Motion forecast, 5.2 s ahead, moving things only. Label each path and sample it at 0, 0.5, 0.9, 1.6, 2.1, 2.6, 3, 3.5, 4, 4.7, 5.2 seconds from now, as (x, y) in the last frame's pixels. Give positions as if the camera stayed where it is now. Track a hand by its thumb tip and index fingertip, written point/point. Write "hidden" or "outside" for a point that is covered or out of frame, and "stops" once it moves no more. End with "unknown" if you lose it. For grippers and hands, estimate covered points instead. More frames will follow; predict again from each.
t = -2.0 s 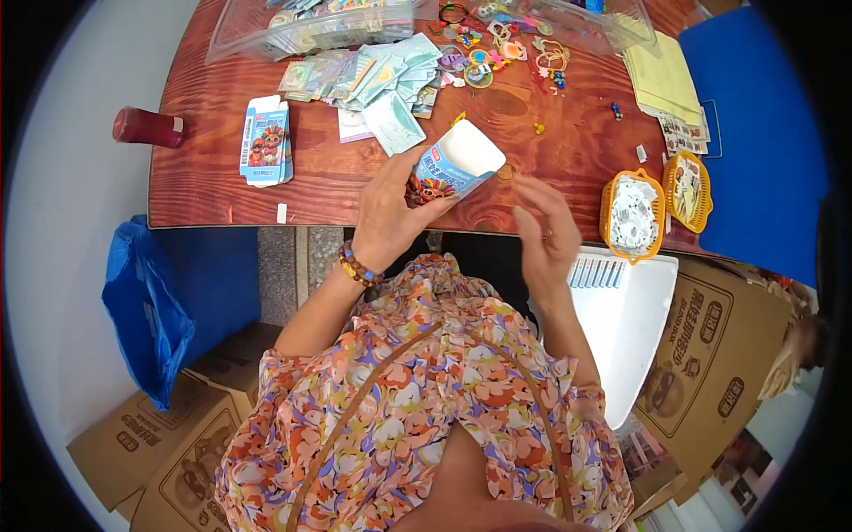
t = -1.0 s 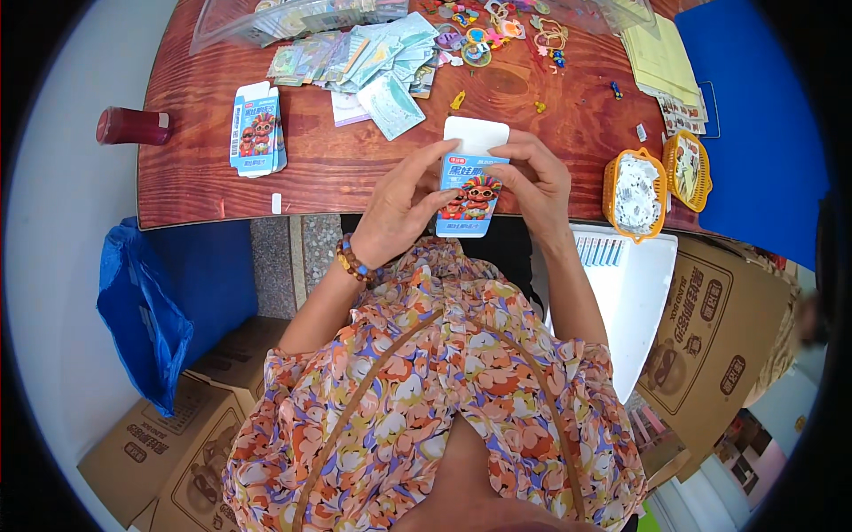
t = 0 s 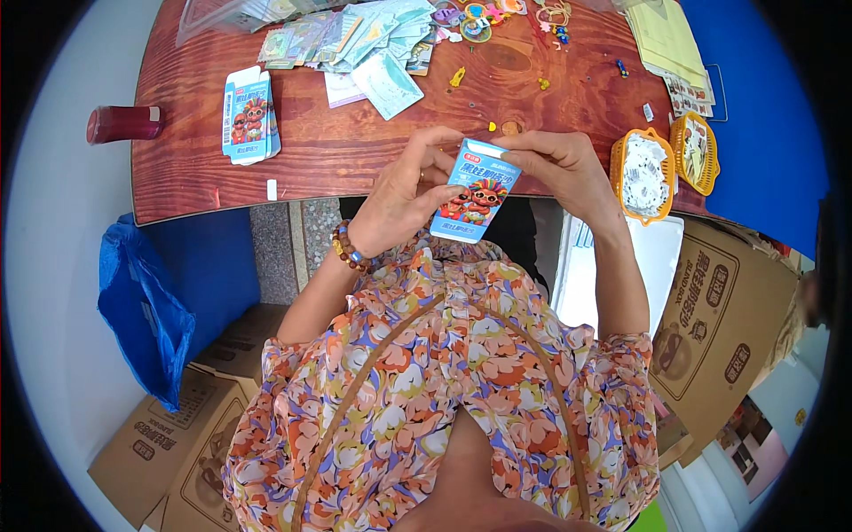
blue cartoon-printed carton: (474, 193) (467, 195) (473, 194) (476, 196) (477, 140) (369, 132) (390, 118) (444, 128) (444, 120) (504, 142) (499, 140)
pale blue card packet: (387, 85) (387, 85) (387, 85) (387, 85) (387, 85) (389, 81) (464, 56) (490, 130) hidden hidden hidden
left hand: (458, 190)/(456, 135) (452, 193)/(456, 138) (457, 189)/(459, 131) (462, 192)/(471, 144) (459, 176)/(412, 102) (395, 160)/(340, 109) (396, 151)/(359, 96) (431, 157)/(432, 87) (448, 154)/(428, 95) (494, 177)/(487, 110) (491, 174)/(484, 109)
right hand: (510, 158)/(494, 143) (500, 165)/(493, 150) (505, 173)/(492, 147) (509, 169)/(496, 152) (504, 135)/(492, 131) (413, 96)/(438, 84) (499, 75)/(496, 73) (501, 107)/(498, 100) (632, 138)/(631, 130) (637, 162)/(640, 159) (653, 163)/(651, 158)

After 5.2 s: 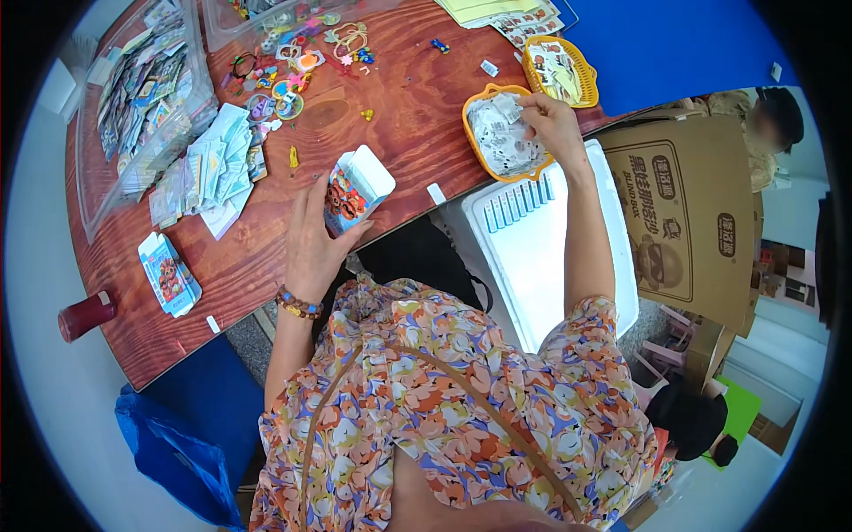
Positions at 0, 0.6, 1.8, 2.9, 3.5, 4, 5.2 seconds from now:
blue cartoon-printed carton: (355, 190) (364, 192) (371, 190) (428, 168) (391, 169) (372, 166) (283, 209)
small white sachet: (526, 122) (528, 127) (539, 121) (451, 152) hidden hidden hidden
left hand: (366, 223)/(327, 173) (373, 225)/(335, 172) (379, 224)/(343, 171) (430, 200)/(403, 145) (398, 201)/(362, 155) (385, 197)/(343, 152) (311, 232)/(254, 207)
right hand: (524, 112)/(520, 108) (524, 121)/(522, 118) (543, 113)/(539, 109) (460, 153)/(456, 142) (573, 83)/(572, 77) (586, 76)/(588, 76) (325, 53)/(328, 39)

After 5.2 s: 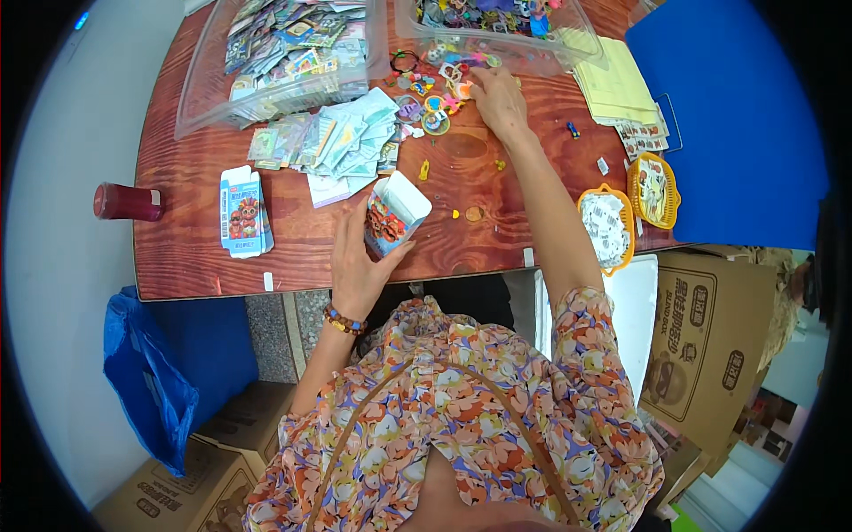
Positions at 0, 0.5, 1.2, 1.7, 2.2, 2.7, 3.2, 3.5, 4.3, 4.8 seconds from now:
blue cartoon-printed carton: (394, 213) (407, 194) (421, 190) (429, 195) (429, 196) (426, 197) (432, 198) (430, 196) (441, 200) (440, 195)
orange and white toy ring: (463, 90) (479, 108) (469, 159) (435, 190) (434, 193) (435, 194) (445, 194) (444, 194) (457, 194) hidden
left hand: (409, 244)/(369, 198) (416, 226)/(380, 173) (420, 222)/(389, 172) (431, 227)/(403, 174) (435, 226)/(403, 174) (435, 227)/(404, 174) (436, 228)/(405, 176) (435, 227)/(402, 175) (444, 230)/(415, 175) (445, 227)/(413, 174)
right hand: (472, 88)/(477, 77) (484, 111)/(487, 114) (486, 147)/(479, 146) (450, 176)/(448, 171) (451, 183)/(441, 170) (446, 186)/(441, 170) (454, 178)/(454, 167) (456, 184)/(459, 170) (464, 177)/(465, 173) (464, 180)/(460, 167)

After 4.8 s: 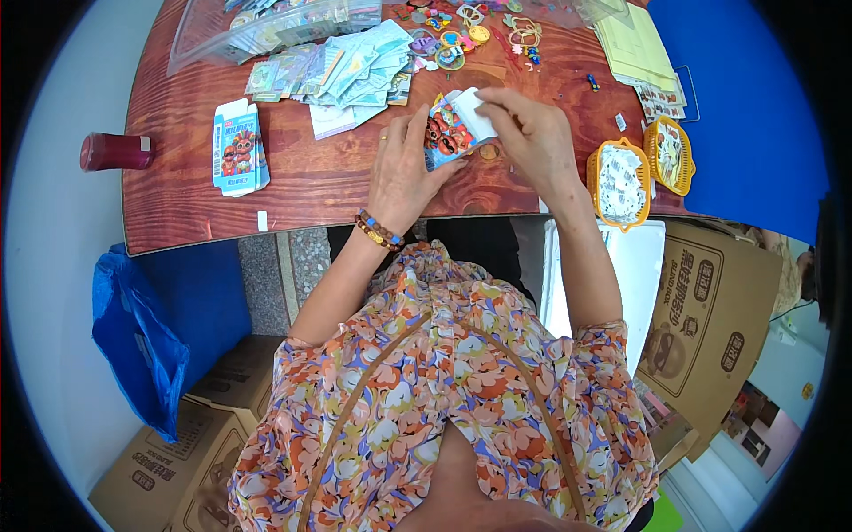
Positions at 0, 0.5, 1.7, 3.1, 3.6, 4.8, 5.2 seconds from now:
blue cartoon-printed carton: (454, 130) (459, 116) (468, 165) (472, 189) (482, 193) (639, 242) (626, 237)
left hand: (457, 164)/(426, 106) (466, 149)/(426, 100) (442, 171)/(447, 136) (454, 191)/(455, 136) (457, 191)/(467, 159) (469, 257)/(483, 218) (274, 171)/(269, 146)
right hand: (482, 114)/(479, 100) (481, 143)/(495, 115) (486, 152)/(483, 126) (494, 175)/(483, 156) (496, 183)/(486, 162) (614, 250)/(620, 250) (606, 238)/(606, 238)

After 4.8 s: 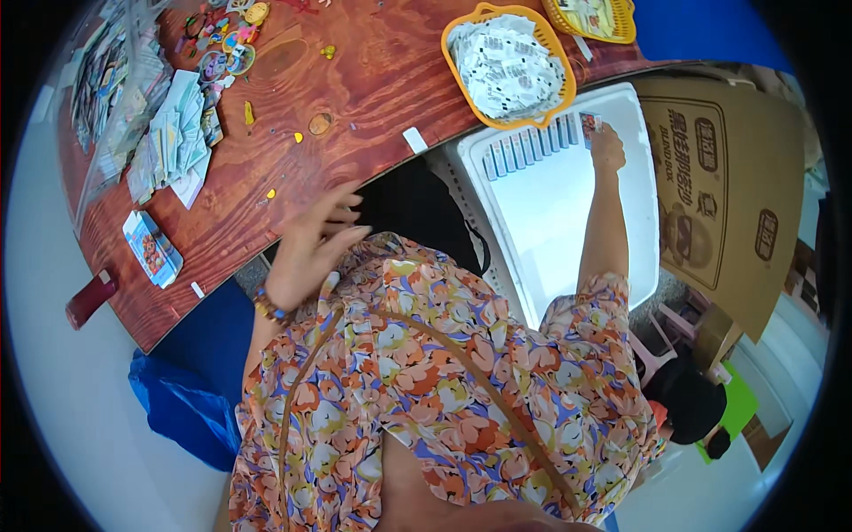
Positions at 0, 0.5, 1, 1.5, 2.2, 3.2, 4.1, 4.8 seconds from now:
blue cartoon-printed carton: (590, 129) (575, 124) (555, 134) (555, 134) hidden hidden hidden hidden
blue cartoon-printed carton: (152, 249) (152, 249) (152, 249) (149, 249) (213, 209) (249, 204) (268, 225) (285, 222)
left hand: (364, 238)/(362, 188) (176, 250)/(165, 232) (154, 266)/(133, 273) (170, 233)/(136, 251) (267, 217)/(189, 191) (263, 206)/(224, 172) (287, 219)/(249, 171) (299, 212)/(258, 157)
right hand: (592, 131)/(600, 128) (580, 120)/(581, 118) (578, 118)/(585, 112) (607, 122)/(613, 114) (231, 150)/(214, 110) (280, 150)/(266, 139) (276, 158)/(265, 154) (307, 176)/(278, 159)

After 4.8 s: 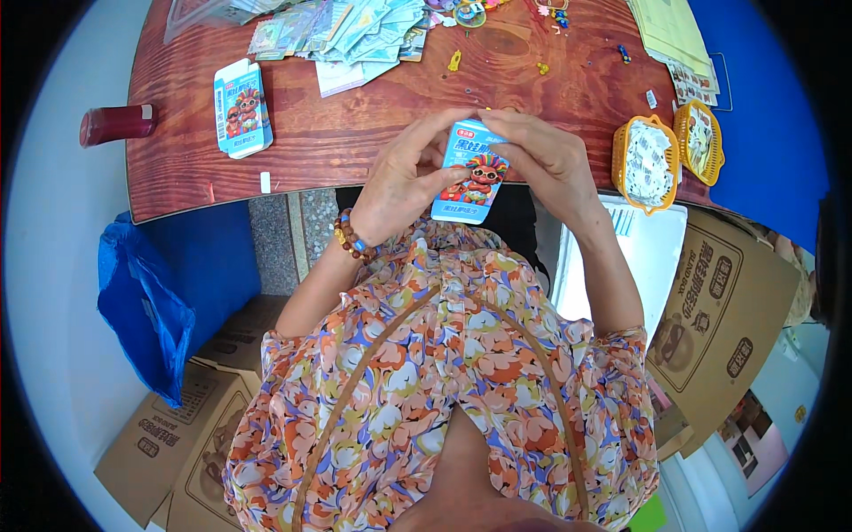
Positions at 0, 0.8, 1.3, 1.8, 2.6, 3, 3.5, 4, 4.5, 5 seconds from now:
blue cartoon-printed carton: (471, 173) (470, 183) (389, 126) (350, 125) (353, 110) (371, 108) (404, 112) (430, 104) (426, 100) (387, 107)
pale blue card packet: hidden hidden outside (388, 2) (411, 50) (442, 58) (444, 95) (462, 94) hidden hidden
left hand: (465, 173)/(464, 106) (461, 168)/(464, 127) (434, 141)/(364, 78) (387, 153)/(329, 106) (381, 141)/(324, 90) (380, 142)/(342, 90) (415, 142)/(385, 73) (430, 140)/(401, 69) (423, 138)/(393, 75) (402, 143)/(362, 84)
right hand: (499, 150)/(486, 121) (499, 147)/(487, 133) (423, 106)/(407, 111) outside (445, 35)/(448, 37) (500, 37)/(494, 44) (471, 65)/(474, 74) (448, 88)/(451, 82) (487, 66)/(479, 50) (500, 10)/outside

